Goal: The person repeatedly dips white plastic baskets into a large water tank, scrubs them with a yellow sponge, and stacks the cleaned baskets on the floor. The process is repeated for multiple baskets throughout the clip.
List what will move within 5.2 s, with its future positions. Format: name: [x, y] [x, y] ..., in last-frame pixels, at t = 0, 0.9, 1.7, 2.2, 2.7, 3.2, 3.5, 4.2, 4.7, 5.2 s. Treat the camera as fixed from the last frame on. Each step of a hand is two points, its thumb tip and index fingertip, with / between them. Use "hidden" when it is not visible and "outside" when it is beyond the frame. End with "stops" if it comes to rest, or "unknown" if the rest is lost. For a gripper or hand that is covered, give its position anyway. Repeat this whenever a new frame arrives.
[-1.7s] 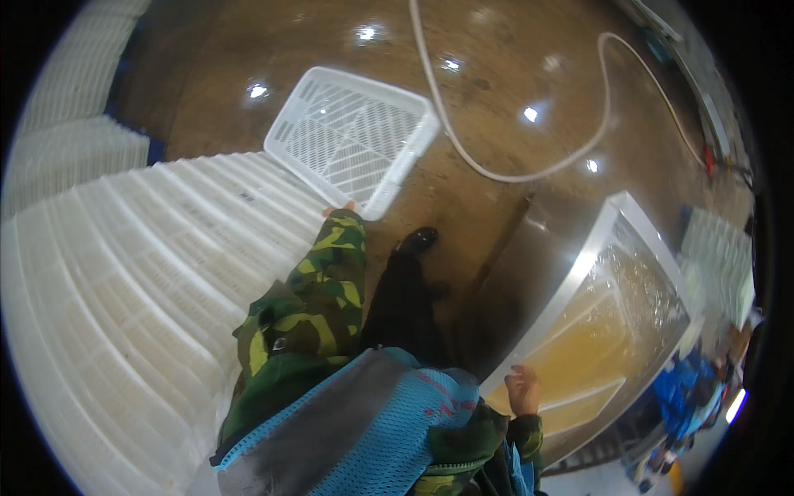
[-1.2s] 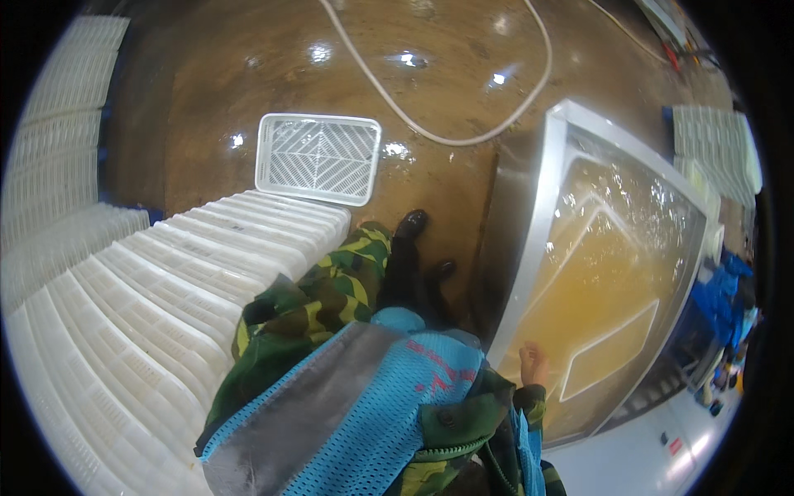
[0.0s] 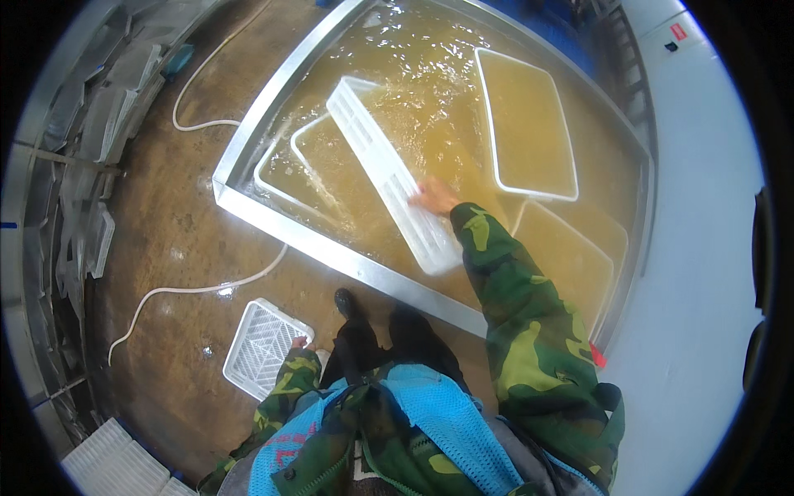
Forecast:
white slotted plastic basket: [399, 174] [425, 165] [423, 187] [416, 189] [472, 193] outside [330, 132] [189, 402] [235, 381] [265, 364]
left hand: [310, 346]/[304, 337] [351, 390]/[342, 384] [361, 393]/[355, 389] [377, 400]/[370, 398] [377, 368]/[375, 368] [362, 381]/[357, 378] [361, 391]/[359, 387] [354, 355]/[350, 350] [362, 363]/[365, 356] [357, 374]/[361, 365]
right hand: [412, 210]/[419, 203] [409, 243]/[404, 237] [446, 231]/[446, 221] [421, 216]/[419, 197] [532, 76]/[522, 62] [513, 32]/[508, 34] [418, 120]/[413, 113] [205, 349]/[185, 346] [271, 328]/[270, 337] [298, 322]/[296, 309]

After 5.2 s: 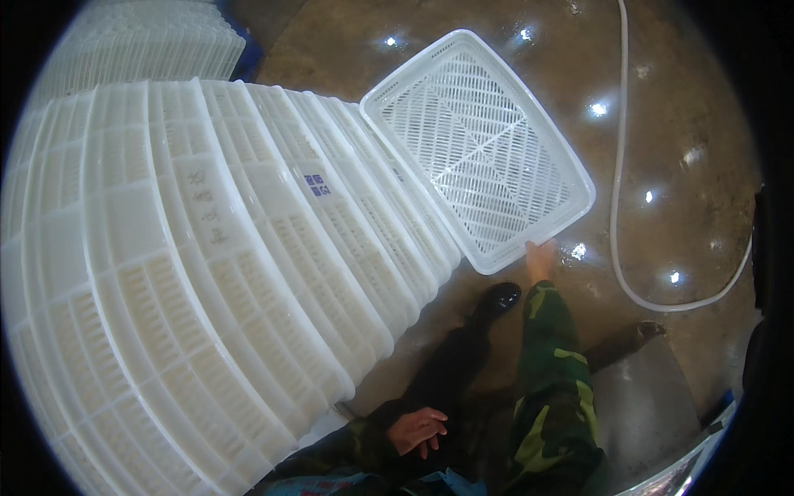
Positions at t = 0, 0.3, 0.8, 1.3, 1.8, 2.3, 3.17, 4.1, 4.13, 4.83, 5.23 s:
left hand: [436, 426]/[444, 419] [425, 423]/[433, 416] [428, 412]/[434, 406] [438, 409]/[442, 401] [445, 418]/[446, 412] [436, 427]/[436, 422] [447, 413]/[449, 410] [429, 408]/[431, 405] [427, 408]/[429, 405] [450, 405]/[450, 399] [471, 418]/[470, 410]
right hand: [524, 237]/[540, 235] [526, 230]/[533, 228] [532, 238]/[540, 236] [616, 470]/[628, 464] [612, 458]/[615, 458] outside outside outside outside unknown

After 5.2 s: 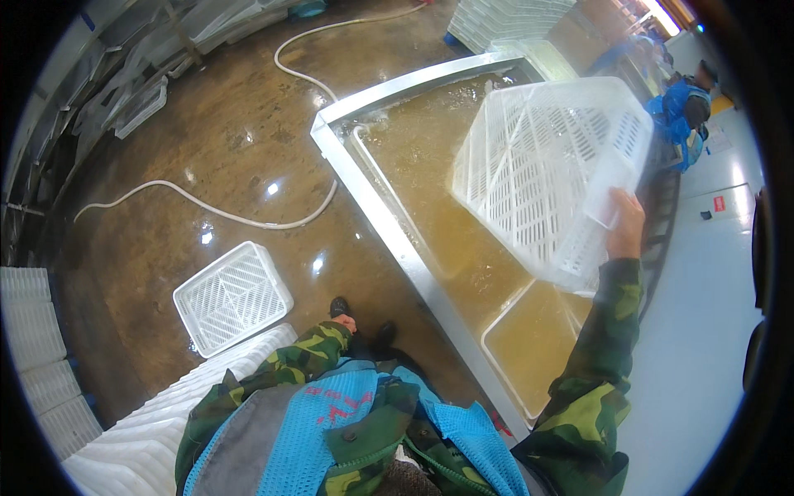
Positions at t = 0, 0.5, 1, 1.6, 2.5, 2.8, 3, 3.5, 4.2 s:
white slotted plastic basket: [552, 176] [553, 66] [455, 102] [445, 119] [191, 291] [225, 306] [224, 309] [226, 306] [231, 300]
left hand: [357, 325]/[354, 326] [337, 317]/[331, 321] [307, 335]/[309, 337] [324, 322]/[323, 321] [328, 356]/[330, 354] [338, 362]/[339, 360] [337, 362]/[338, 359] [333, 367]/[335, 366] [333, 370]/[334, 368]
right hand: [613, 193]/[614, 187] [609, 186]/[607, 173] [522, 140]/[519, 135] [513, 175]/[509, 170] [228, 284]/[219, 289] [273, 278]/[267, 279] [278, 273]/[275, 263] [269, 285]/[273, 279] [275, 276]/[278, 269]

